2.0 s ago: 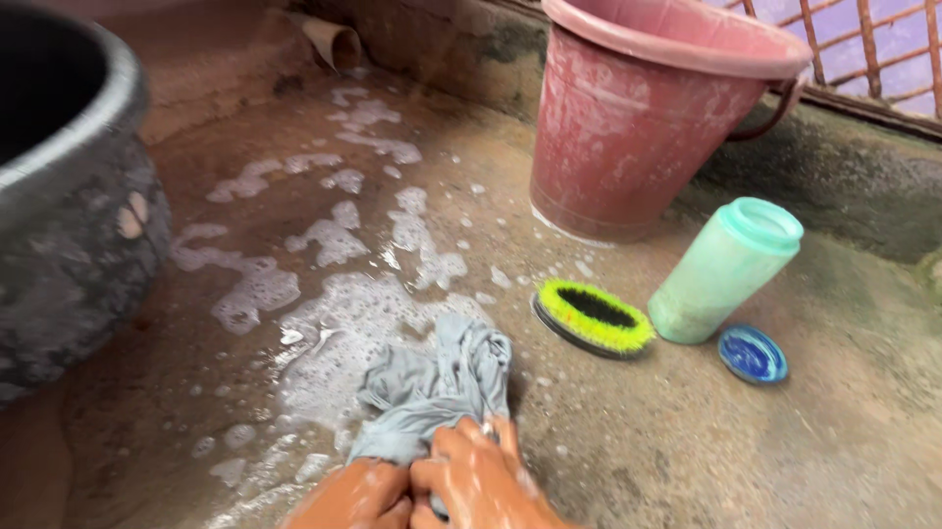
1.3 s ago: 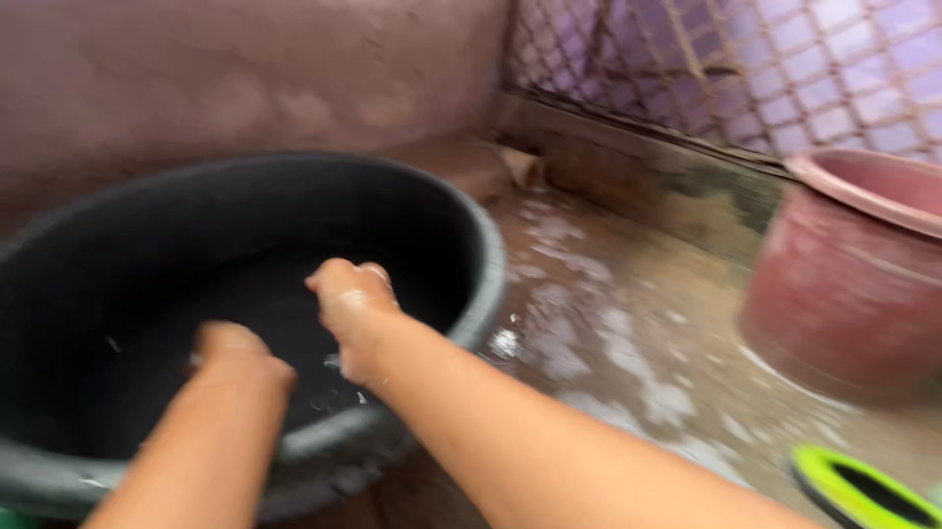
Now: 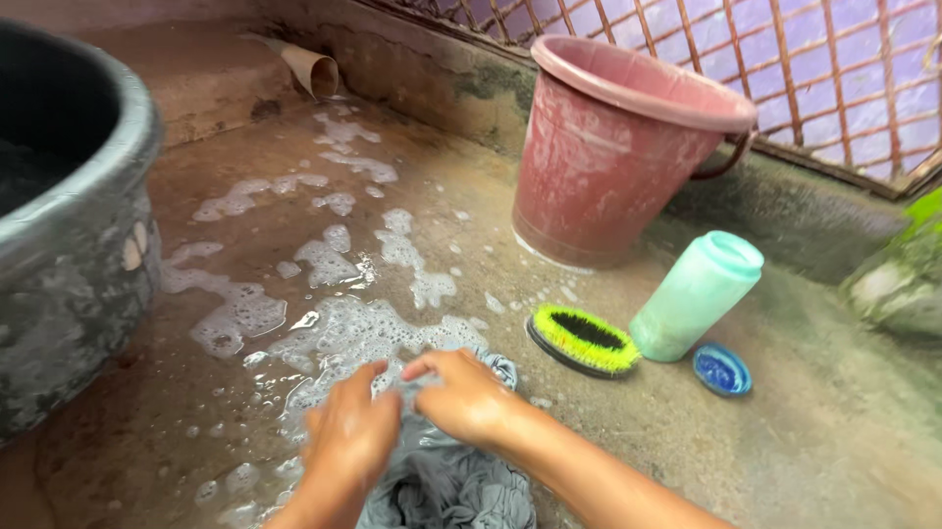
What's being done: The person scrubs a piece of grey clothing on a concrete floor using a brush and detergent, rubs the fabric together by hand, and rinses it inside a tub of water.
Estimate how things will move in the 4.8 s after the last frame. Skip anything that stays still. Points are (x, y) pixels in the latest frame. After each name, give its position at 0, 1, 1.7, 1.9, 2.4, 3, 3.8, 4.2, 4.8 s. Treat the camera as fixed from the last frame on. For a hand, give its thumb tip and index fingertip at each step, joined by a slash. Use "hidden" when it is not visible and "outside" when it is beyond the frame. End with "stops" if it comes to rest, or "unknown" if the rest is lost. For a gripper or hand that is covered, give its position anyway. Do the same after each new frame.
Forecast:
grey garment: (449, 470) (444, 431) (444, 526) (448, 503) (441, 446) (446, 487) outside outside outside
left hand: (392, 402)/(380, 373) (412, 414)/(400, 404) (426, 450)/(404, 414) (428, 446)/(381, 420) (433, 464)/(434, 431) (458, 440)/(452, 442) (412, 419)/(383, 384) (421, 467)/(412, 447) (422, 475)/(403, 453)
right hand: (404, 399)/(398, 376) (450, 393)/(449, 392) (432, 428)/(440, 435) (455, 424)/(465, 410) (482, 430)/(462, 394) (455, 413)/(445, 414) (407, 382)/(419, 396) (438, 424)/(429, 458) (434, 455)/(426, 464)

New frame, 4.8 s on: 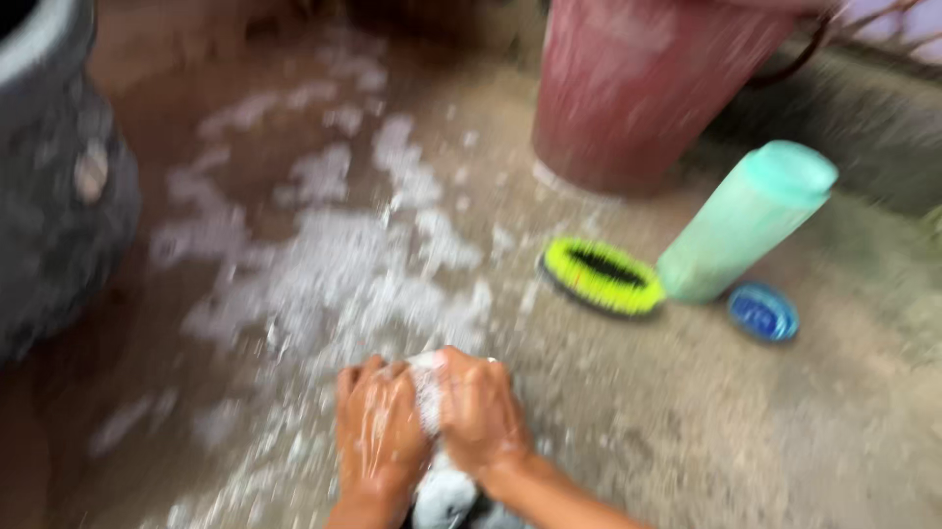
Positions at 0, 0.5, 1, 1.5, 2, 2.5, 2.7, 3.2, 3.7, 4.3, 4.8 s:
grey garment: (445, 478) (488, 243) (449, 336) (453, 401) (466, 476) outside (492, 528) (477, 501) (446, 379) (441, 418) (480, 467)
left hand: (437, 389)/(420, 367) (445, 162)/(447, 209) (417, 378)/(391, 339) (438, 319)/(428, 316) (471, 406)/(455, 398) (440, 362)/(403, 351) (463, 393)/(445, 389) (454, 336)/(416, 334) (441, 466)/(421, 407) (485, 373)/(450, 352) (432, 337)/(387, 322)
right hand: (450, 370)/(445, 380) (561, 182)/(535, 244) (500, 344)/(523, 312) (453, 335)/(450, 343) (482, 408)/(474, 413) (467, 355)/(464, 363) (482, 390)/(477, 390) (486, 308)/(477, 315) (466, 423)/(467, 406) (496, 367)/(481, 396) (439, 324)/(457, 327)

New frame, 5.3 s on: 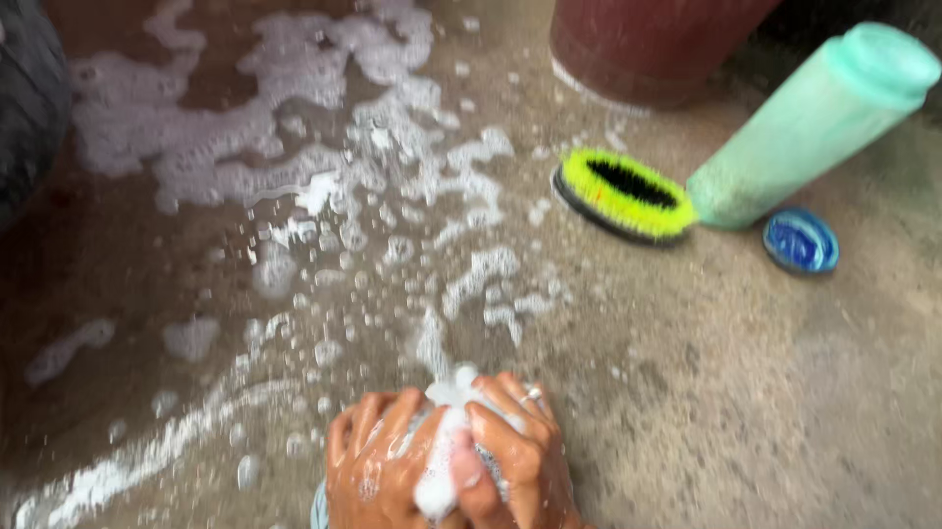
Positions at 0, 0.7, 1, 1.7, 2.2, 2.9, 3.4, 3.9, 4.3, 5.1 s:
grey garment: (445, 448) (494, 354) (454, 320) (434, 327) (442, 359) (452, 360) (484, 66) (506, 165) (474, 290) (477, 319)
left hand: (467, 461)/(443, 403) (423, 184)/(413, 164) (442, 372)/(440, 345) (431, 377)/(402, 340) (451, 375)/(445, 340) (432, 349)/(389, 260) (482, 52)/outside (440, 142)/(431, 35) (436, 331)/(374, 272) (447, 358)/(450, 312)
right hand: (465, 458)/(473, 418) (493, 158)/(492, 202) (454, 393)/(464, 381) (442, 406)/(451, 334) (469, 396)/(475, 360) (486, 353)/(513, 283) (569, 10)/(540, 6) outside (532, 194)/(540, 171) (456, 256)/(463, 240)

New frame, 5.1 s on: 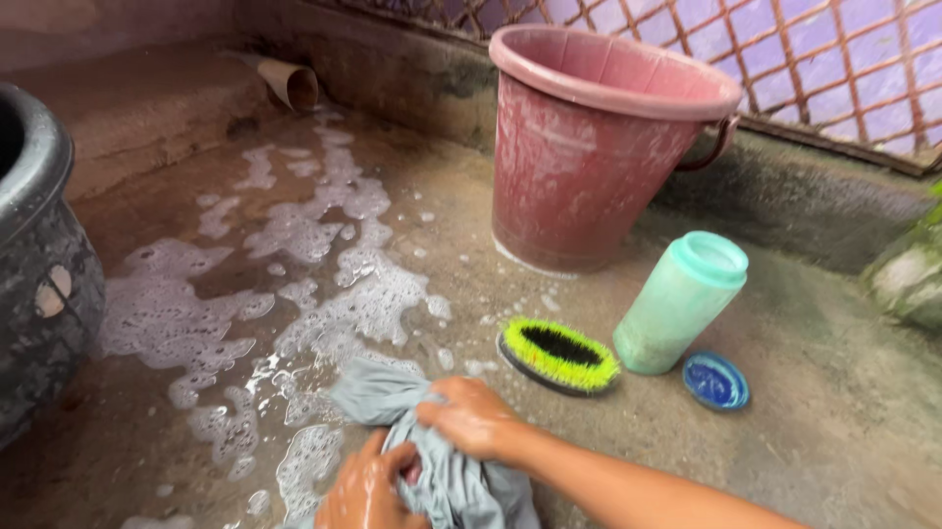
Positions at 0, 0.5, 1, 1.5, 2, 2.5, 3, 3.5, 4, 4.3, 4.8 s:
grey garment: (442, 456) (399, 277) (410, 363) (410, 363) (410, 363) (410, 363) (410, 363) (395, 391) (380, 467) (393, 497) (410, 522)
left hand: (411, 505)/(413, 456) (332, 333)/(357, 310) (352, 521)/(346, 499) outside outside outside (360, 435)/(361, 362) outside (373, 447)/(389, 380) (371, 409)/(341, 360) (400, 418)/(379, 385)
right hand: (415, 401)/(422, 381) (472, 307)/(470, 278) (438, 491)/(444, 480) outside (14, 308)/(10, 320) (153, 259)/(155, 259) (382, 371)/(377, 347) outside (443, 424)/(451, 396) (411, 394)/(430, 352) (413, 439)/(439, 391)

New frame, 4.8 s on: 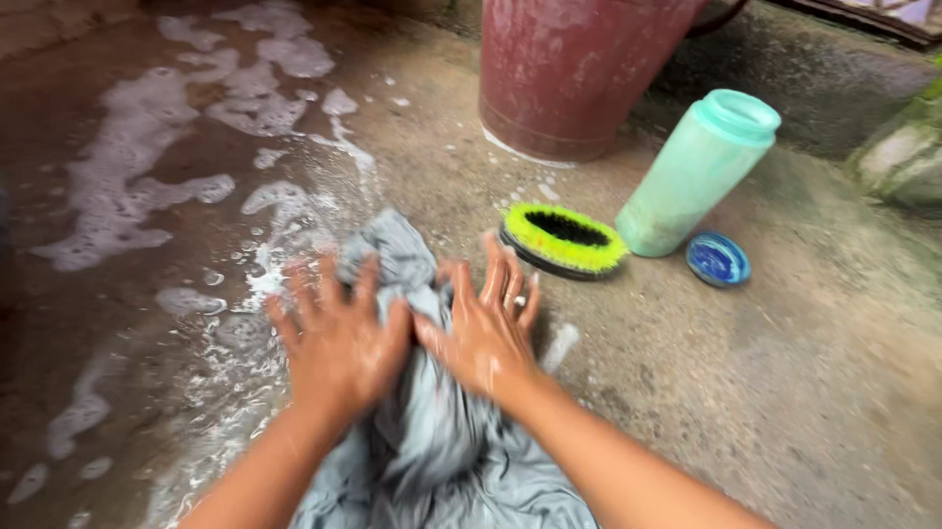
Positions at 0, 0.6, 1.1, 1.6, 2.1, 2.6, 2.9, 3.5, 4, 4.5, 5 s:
grey garment: (430, 404) (438, 468) (406, 449) (402, 473) (409, 334) (386, 372) (387, 372) (362, 393) (382, 445) (359, 420) (376, 394)
left hand: (410, 300)/(381, 269) (368, 296)/(350, 285) (368, 344)/(365, 341) (360, 398)/(347, 376) (344, 268)/(366, 279) (275, 308)/(252, 299) (365, 384)/(333, 344) (385, 357)/(327, 320) (348, 358)/(327, 323) (306, 308)/(298, 333) (332, 329)/(327, 332)
right hand: (421, 327)/(447, 278) (380, 288)/(410, 276) (402, 355)/(402, 317) (374, 369)/(379, 345) (491, 253)/(427, 253) (437, 310)/(463, 270) (389, 382)/(380, 339) (352, 312)/(351, 321) (355, 327)/(373, 316) (333, 306)/(358, 285) (467, 312)/(424, 279)

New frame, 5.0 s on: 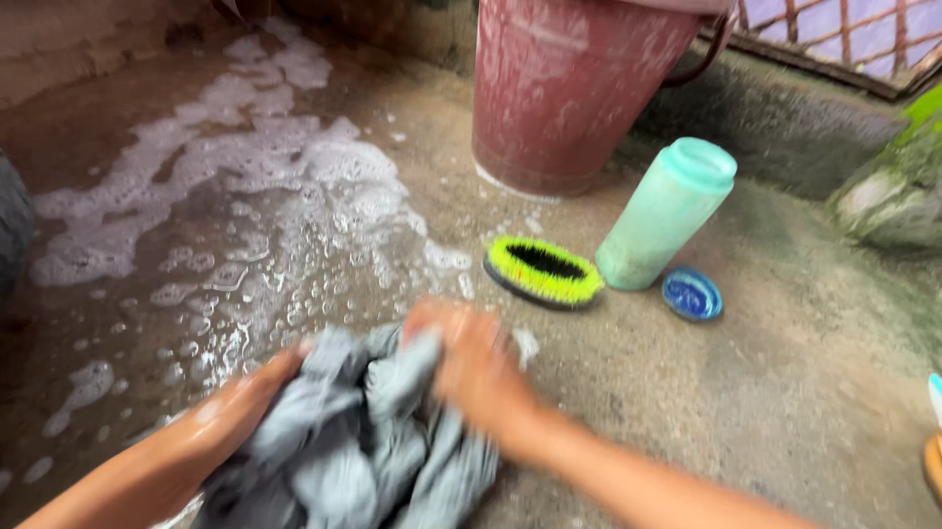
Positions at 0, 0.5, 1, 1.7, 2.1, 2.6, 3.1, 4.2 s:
grey garment: (361, 433) (358, 423) (379, 479) (363, 436) (318, 473) (313, 493) (322, 462) (370, 405)
left hand: (328, 372)/(325, 374) (305, 428)/(275, 366) (370, 487)/(352, 398) (304, 421)/(307, 346) (378, 415)/(354, 377) (382, 443)/(350, 405) (352, 412)/(326, 401) (331, 365)/(332, 342)
right hand: (446, 360)/(408, 330) (398, 365)/(358, 340) outside/(400, 387) (430, 389)/(388, 366) (384, 417)/(390, 389) (349, 439)/(371, 418) (346, 393)/(373, 389) (441, 357)/(430, 341)

